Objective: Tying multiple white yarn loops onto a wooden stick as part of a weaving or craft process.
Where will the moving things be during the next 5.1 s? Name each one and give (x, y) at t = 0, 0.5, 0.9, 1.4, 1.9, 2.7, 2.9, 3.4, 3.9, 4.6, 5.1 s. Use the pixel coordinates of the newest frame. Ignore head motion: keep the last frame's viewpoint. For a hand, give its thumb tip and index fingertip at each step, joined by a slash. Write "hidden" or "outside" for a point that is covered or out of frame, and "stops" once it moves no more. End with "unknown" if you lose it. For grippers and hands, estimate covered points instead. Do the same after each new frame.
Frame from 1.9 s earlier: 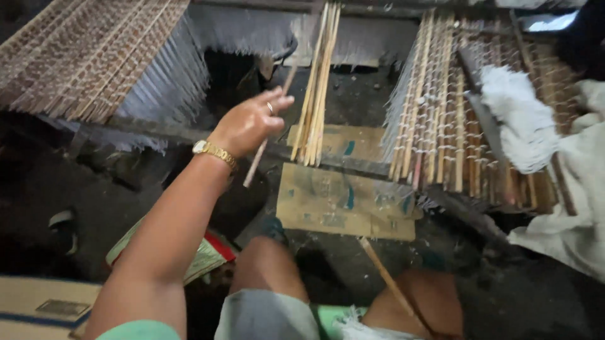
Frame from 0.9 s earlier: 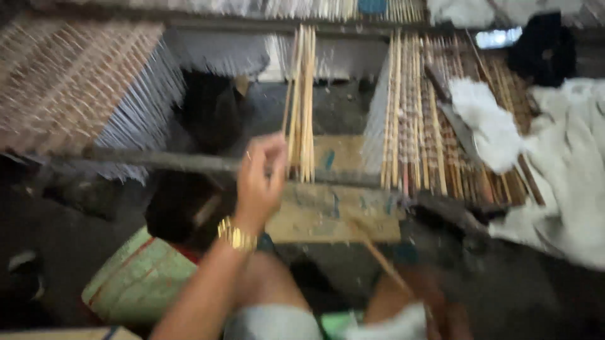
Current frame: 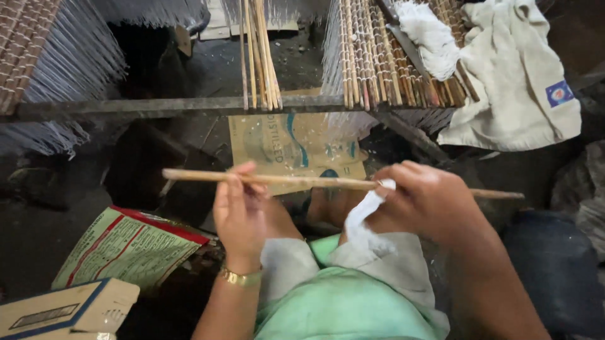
long wooden stick for yarn loops: (342, 184) (330, 183) (330, 187) (327, 186) (321, 191) (304, 192) (302, 189) (323, 189) (292, 190) (347, 174) (344, 159)
small bundle of white yarn strands: (361, 217) (353, 207) (349, 217) (352, 215) (335, 216) (335, 219) (336, 221) (343, 219) (326, 227) (351, 210) (363, 191)
left hand: (252, 180)/(266, 171) (363, 210)/(351, 197) (330, 203)/(339, 207) (344, 208)/(348, 207) (307, 197)/(317, 201) (312, 198)/(321, 202) (315, 207)/(324, 207) (298, 198)/(294, 196) (279, 197)/(297, 212) (206, 179)/(211, 174) (205, 178)/(214, 179)
right hand: (366, 212)/(375, 190) (385, 185)/(370, 184) (367, 205)/(369, 194) (360, 204)/(362, 187) (360, 204)/(361, 201) (348, 206)/(357, 207) (349, 202)/(360, 211) (352, 203)/(364, 199) (346, 208)/(324, 193) (370, 184)/(370, 178) (383, 166)/(384, 159)

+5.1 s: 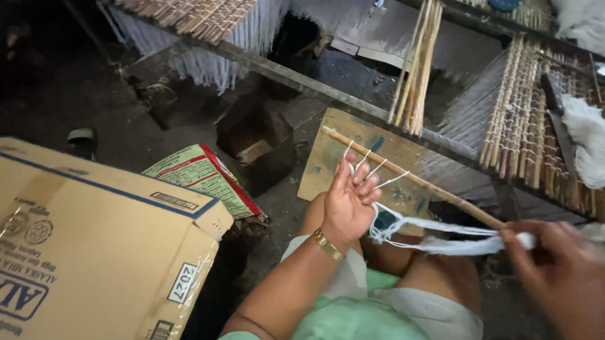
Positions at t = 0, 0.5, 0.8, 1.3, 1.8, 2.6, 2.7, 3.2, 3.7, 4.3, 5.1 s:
long wooden stick for yarn loops: (468, 208) (487, 164) (460, 196) (424, 202) (399, 195) (406, 185) (402, 180) (387, 180) (408, 194) (422, 196) (455, 191)
small bundle of white yarn strands: (473, 246) (492, 236) (457, 240) (447, 250) (450, 252) (442, 250) (454, 246) (456, 247) (449, 249) (456, 254) (475, 236)
left hand: (343, 160)/(351, 165) (385, 191)/(387, 189) (401, 167)/(402, 154) (390, 185)/(395, 164) (449, 242)/(451, 240) (431, 214)/(434, 223) (452, 241)/(452, 237) (443, 243)/(445, 245) (426, 220)/(421, 221) (406, 196)/(397, 192) (372, 170)/(382, 181)
right hand: (511, 234)/(514, 228) (543, 208)/(544, 210) (498, 221)/(501, 218) (497, 245)/(480, 234) (462, 250)/(475, 245) (467, 245)/(479, 249) (468, 243)/(476, 249) (456, 242)/(474, 254) (479, 248)/(486, 261) (487, 246)/(478, 237) (500, 228)/(502, 221)

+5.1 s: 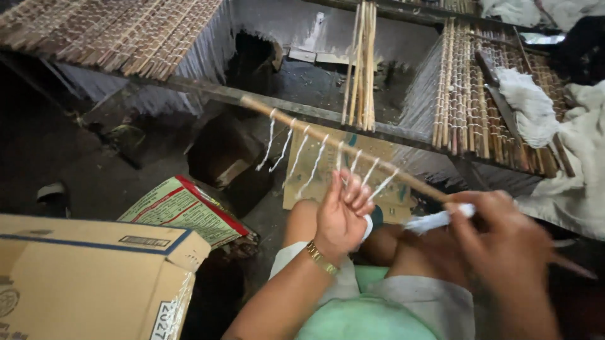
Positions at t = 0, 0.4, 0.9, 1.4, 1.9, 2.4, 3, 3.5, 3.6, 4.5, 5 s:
long wooden stick for yarn loops: (411, 180) (440, 155) (346, 178) (324, 163) (311, 150) (293, 153) (293, 135) (289, 139) (294, 139) (306, 146) (300, 138)
small bundle of white yarn strands: (437, 219) (458, 227) (411, 254) (419, 234) (421, 250) (413, 238) (415, 236) (406, 230) (411, 236) (426, 245) (422, 246)
left hand: (333, 174)/(343, 184) (369, 215)/(371, 216) (389, 202)/(398, 195) (387, 207)/(395, 213) (425, 228)/(430, 229) (385, 210)/(386, 196) (404, 220)/(400, 216) (392, 210)/(396, 220) (377, 200)/(379, 206) (424, 237)/(421, 229) (403, 218)/(414, 219)
right hand: (456, 208)/(458, 200) (502, 197)/(501, 184) (462, 232)/(450, 224) (454, 235)/(451, 235) (448, 229)/(441, 224) (435, 225)/(424, 220) (423, 217)/(428, 219) (427, 220)/(426, 215) (432, 219)/(431, 213) (451, 218)/(444, 228) (436, 227)/(445, 231)

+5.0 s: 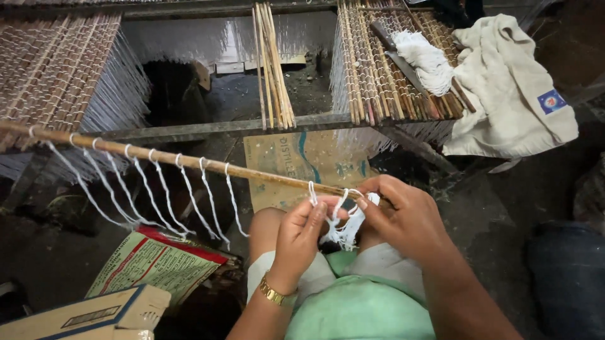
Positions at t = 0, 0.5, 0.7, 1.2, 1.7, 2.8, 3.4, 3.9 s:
long wooden stick for yarn loops: (203, 164) (200, 176) (202, 178) (223, 177) (223, 176) (281, 134) (196, 161) (208, 161)
small bundle of white yarn strands: (352, 225) (345, 226) (344, 226) (343, 222) (351, 220) (375, 208) (359, 207) (360, 206)
left hand: (326, 206)/(339, 202) (321, 204)/(328, 207) (321, 205)/(327, 205) (320, 202)/(318, 198) (284, 194)/(294, 209) (303, 213)/(304, 220) (357, 212)/(352, 197) (350, 204)/(351, 199)
right hand: (357, 203)/(367, 204) (346, 208)/(361, 204) (346, 207)/(361, 203) (361, 203)/(372, 206) (367, 203)/(377, 210) (388, 161)/(392, 154) (378, 192)/(369, 197) (371, 196)/(367, 191)

